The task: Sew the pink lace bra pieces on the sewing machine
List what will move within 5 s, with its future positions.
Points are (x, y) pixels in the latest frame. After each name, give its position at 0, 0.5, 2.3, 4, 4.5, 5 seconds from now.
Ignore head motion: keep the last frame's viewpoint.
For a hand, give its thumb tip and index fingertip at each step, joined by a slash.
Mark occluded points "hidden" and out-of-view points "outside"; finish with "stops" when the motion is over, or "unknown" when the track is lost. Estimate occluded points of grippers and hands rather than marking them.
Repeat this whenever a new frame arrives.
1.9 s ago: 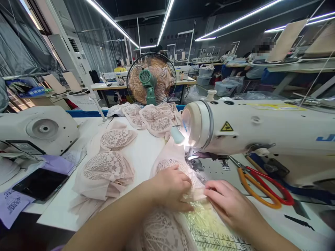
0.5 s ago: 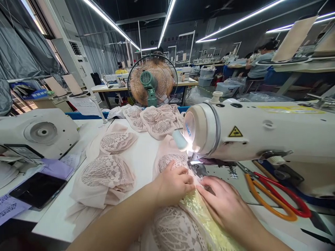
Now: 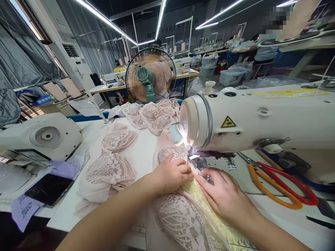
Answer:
pink lace bra piece: (172, 190) (169, 179) (176, 177) (173, 163) stops
left hand: (186, 178)/(192, 176) (179, 167)/(187, 164) (179, 174)/(185, 164) (179, 194)/(171, 153) (172, 184)/(172, 158) (170, 161)/(170, 151)
right hand: (205, 184)/(195, 176) (208, 183)/(196, 178) (199, 199)/(211, 215) (203, 190)/(193, 178) (202, 191)/(194, 177) (200, 190)/(193, 176)

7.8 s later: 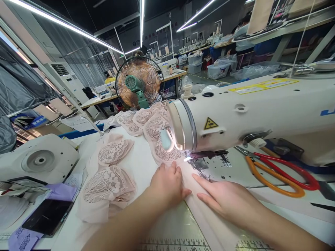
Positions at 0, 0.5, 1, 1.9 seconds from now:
left hand: (189, 192)/(179, 168) (199, 197)/(199, 187) (205, 222)/(207, 209) (191, 192)/(193, 190)
right hand: (202, 192)/(194, 176) (232, 221)/(223, 221) (241, 229)/(224, 226) (210, 194)/(202, 187)

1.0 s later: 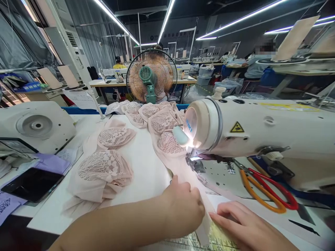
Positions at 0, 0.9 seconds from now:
left hand: (196, 217)/(198, 207) (187, 189)/(188, 188)
right hand: (226, 229)/(212, 223) (204, 194)/(195, 187)

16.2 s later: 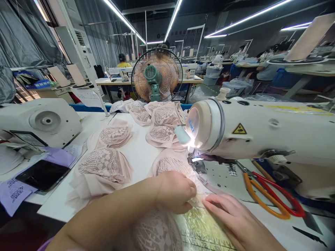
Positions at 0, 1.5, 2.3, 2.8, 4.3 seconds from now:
pink lace bra piece: (167, 199) (167, 190) (163, 177) (164, 174) (177, 186)
left hand: (190, 207)/(188, 199) (188, 184)/(191, 183) (181, 168)/(186, 168) (179, 163)/(182, 164) (177, 181)/(181, 170)
right hand: (217, 213)/(202, 205) (212, 192)/(194, 183) (212, 192)/(197, 186) (210, 192)/(196, 187) (203, 195)/(193, 196)

